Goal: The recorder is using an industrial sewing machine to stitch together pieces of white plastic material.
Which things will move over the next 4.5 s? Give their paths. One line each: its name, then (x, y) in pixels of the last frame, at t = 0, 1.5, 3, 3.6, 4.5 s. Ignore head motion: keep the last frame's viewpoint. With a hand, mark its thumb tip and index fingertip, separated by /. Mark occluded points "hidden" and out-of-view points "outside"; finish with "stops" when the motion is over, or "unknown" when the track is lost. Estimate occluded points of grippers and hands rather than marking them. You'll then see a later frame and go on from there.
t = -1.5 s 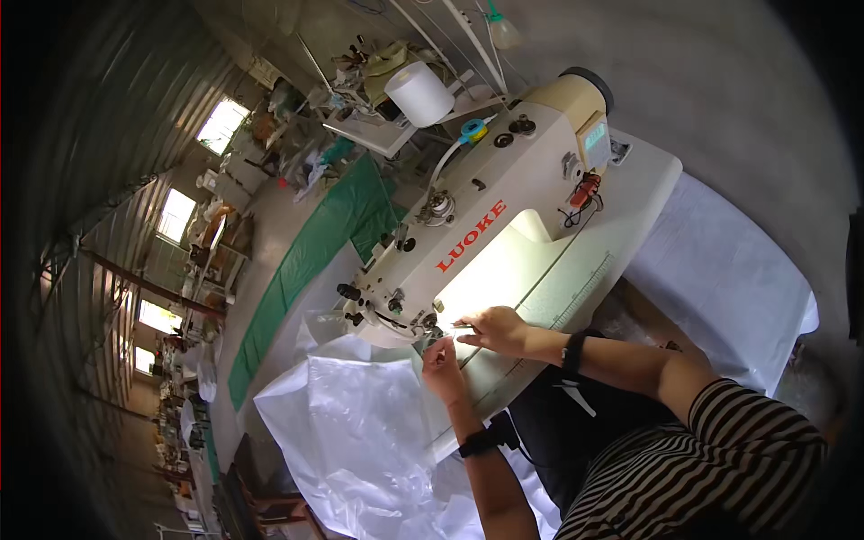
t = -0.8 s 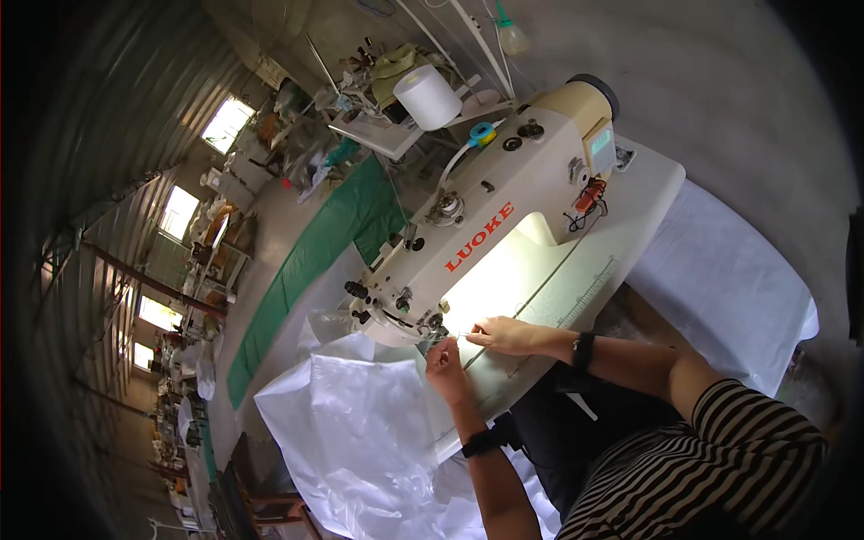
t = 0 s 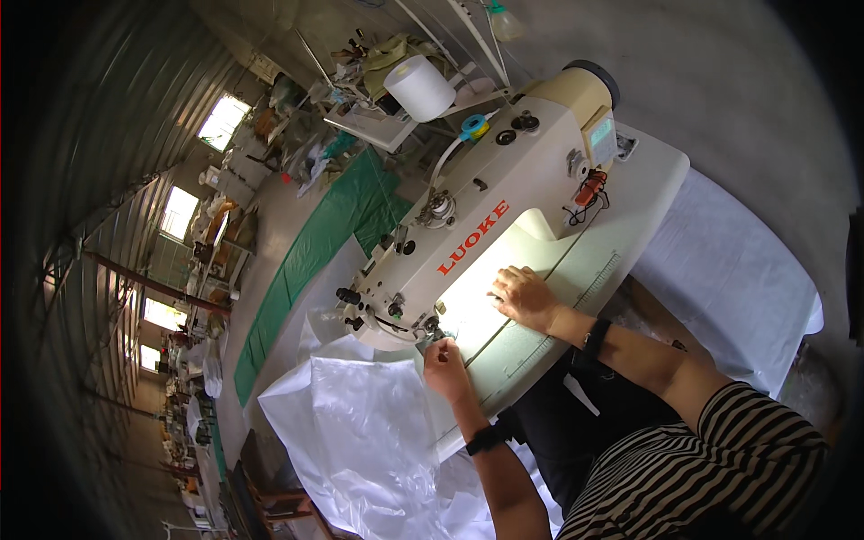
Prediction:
metal thread snips: (494, 296) (515, 292) stops
left hand: (445, 346)/(445, 346) (437, 343)/(436, 344) (438, 346)/(434, 345) (432, 343)/(430, 346) (428, 345)/(424, 347)
right hand: (495, 305)/(493, 291) (477, 354)/(480, 352) (582, 56)/(586, 47) (597, 127)/(597, 106) (441, 337)/(439, 330)

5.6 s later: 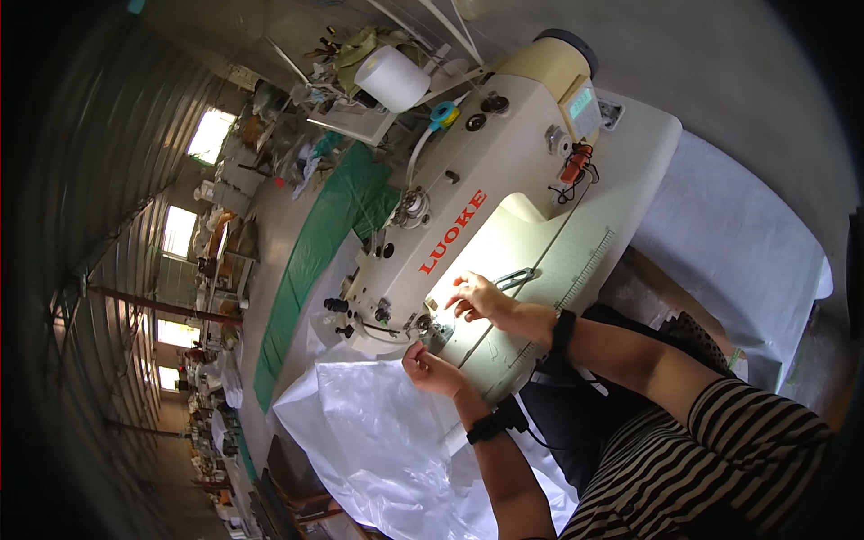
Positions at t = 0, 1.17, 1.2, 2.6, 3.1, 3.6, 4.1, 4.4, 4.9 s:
translucent plastic sheet: (385, 443) (376, 479) (368, 483) (345, 537) (359, 483) (362, 446) (376, 445) (241, 525) (355, 481)
left hand: (422, 355)/(420, 347) (418, 528)/(399, 521) (412, 534)/(394, 527) outside (456, 529)/(454, 536) (507, 417)/(486, 420) (515, 491)/(511, 482) outside (516, 505)/(516, 497)
right hand: (452, 292)/(453, 293) (334, 403)/(321, 393) (286, 390)/(277, 377) (139, 195)/(141, 201) (137, 215)/(141, 220) (119, 223)/(126, 225) (170, 230)/(180, 229) (88, 244)/(92, 242) (391, 358)/(409, 339)

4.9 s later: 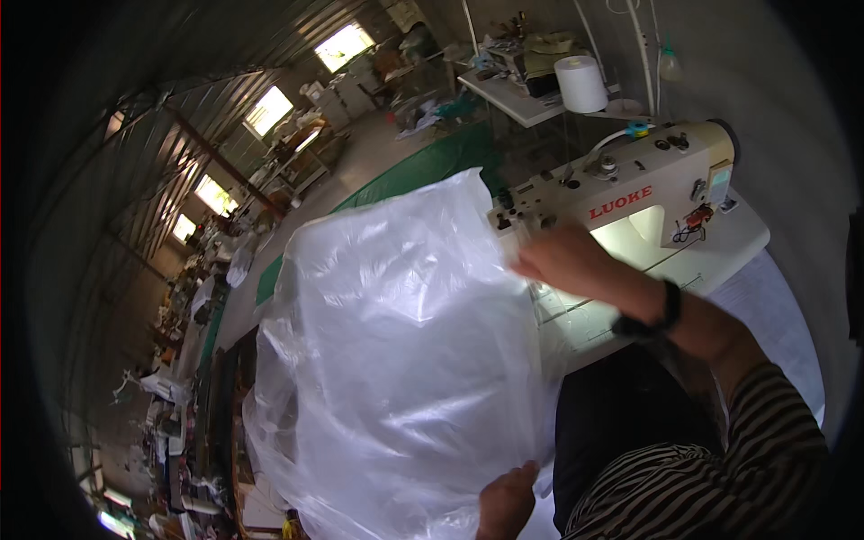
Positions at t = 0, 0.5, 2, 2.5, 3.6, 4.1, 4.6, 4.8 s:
translucent plastic sheet: (405, 371) (448, 362) (499, 359) (511, 311) stops
long white woven plastic sheet: (776, 317) (776, 317) (776, 317) (796, 326) (806, 310) (825, 306) (832, 349) (838, 351)
left hand: (528, 477)/(530, 470) (547, 387)/(534, 362) (464, 274)/(451, 259) (633, 368)/(639, 363) (678, 325)/(666, 316) (696, 339)/(674, 303) (670, 341)/(659, 354) (663, 390)/(661, 382)
right hand: (519, 270)/(541, 264) (579, 404)/(577, 405) (634, 413)/(628, 407) (721, 352)/(724, 341) (723, 323)/(720, 322) (761, 326)/(748, 330) unknown

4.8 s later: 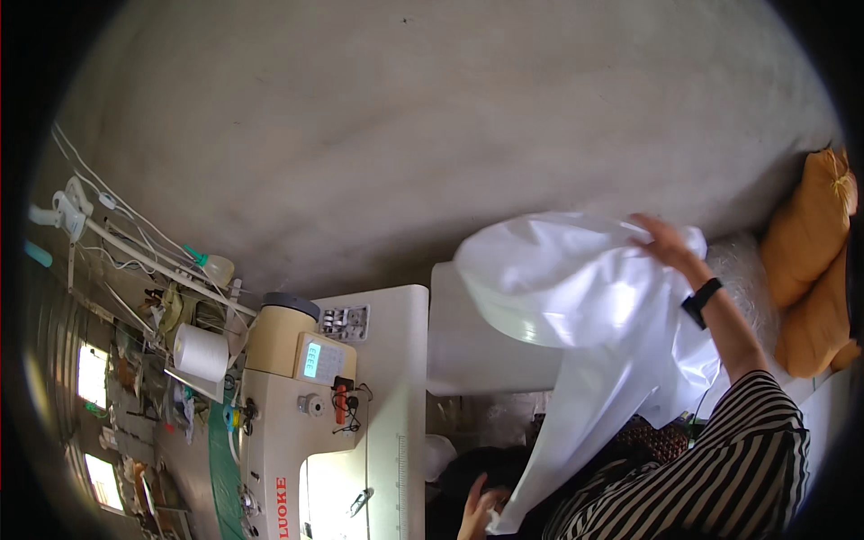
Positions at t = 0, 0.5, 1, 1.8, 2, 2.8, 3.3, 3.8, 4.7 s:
long white woven plastic sheet: (607, 317) (608, 342) (550, 348) (555, 354) (542, 360) (537, 358) (542, 370) outside outside
left hand: (497, 493)/(491, 483) (554, 459)/(554, 437) (575, 417)/(564, 401) outside (302, 539)/(279, 532) (312, 510)/(294, 502) (310, 526)/(292, 518) unknown
right hand: (636, 244)/(637, 218) (655, 220)/(644, 218) (572, 301)/(570, 288) (566, 241)/(547, 226) (547, 324)/(536, 309) (283, 426)/(271, 424) (296, 470)/(278, 468) outside (232, 402)/(238, 384)

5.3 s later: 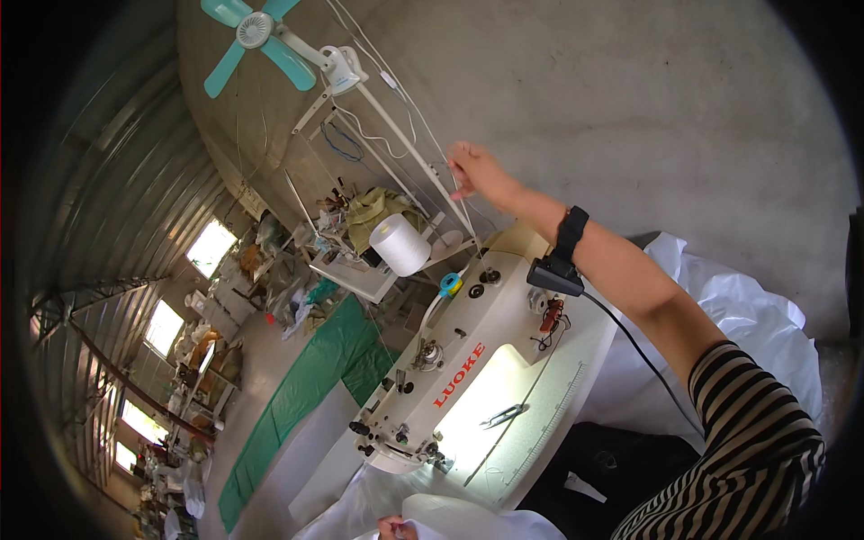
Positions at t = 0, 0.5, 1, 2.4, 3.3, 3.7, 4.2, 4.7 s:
long white woven plastic sheet: (466, 521) (463, 524) (459, 527) (449, 534) outside (491, 536) stops
left hand: (405, 529)/(405, 524) (398, 532)/(397, 520) (400, 523)/(395, 510) (384, 461)/(381, 459) (435, 490)/(435, 487) (464, 480)/(454, 476) (463, 477)/(463, 466) (454, 484)/(455, 479)
right hand: (447, 154)/(450, 171) (487, 238)/(491, 228) (484, 313)/(480, 312) (529, 531)/(533, 511) (535, 518)/(539, 515) (540, 514)/(551, 514) (531, 513)/(522, 494) (537, 511)/(519, 503)

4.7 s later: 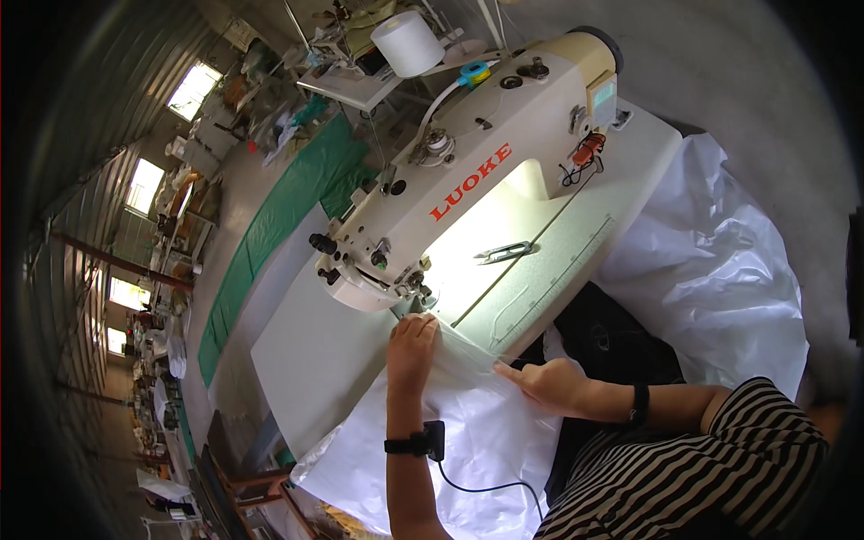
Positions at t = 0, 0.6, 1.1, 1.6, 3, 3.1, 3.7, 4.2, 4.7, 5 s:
long white woven plastic sheet: (466, 412) (462, 413) (468, 413) (469, 408) hidden hidden (460, 384) (423, 405) (422, 404) (426, 417)
left hand: (432, 330)/(434, 325) (431, 330)/(433, 321) (456, 332)/(429, 308) (456, 329)/(432, 308) unknown
right hand: (522, 384)/(503, 369) (505, 377)/(488, 356) (490, 367)/(474, 344) (487, 361)/(473, 339) (428, 270)/(439, 271) (429, 270)/(438, 269) (462, 340)/(462, 334) (548, 376)/(542, 366) (535, 405)/(533, 395) (545, 445)/(541, 441)

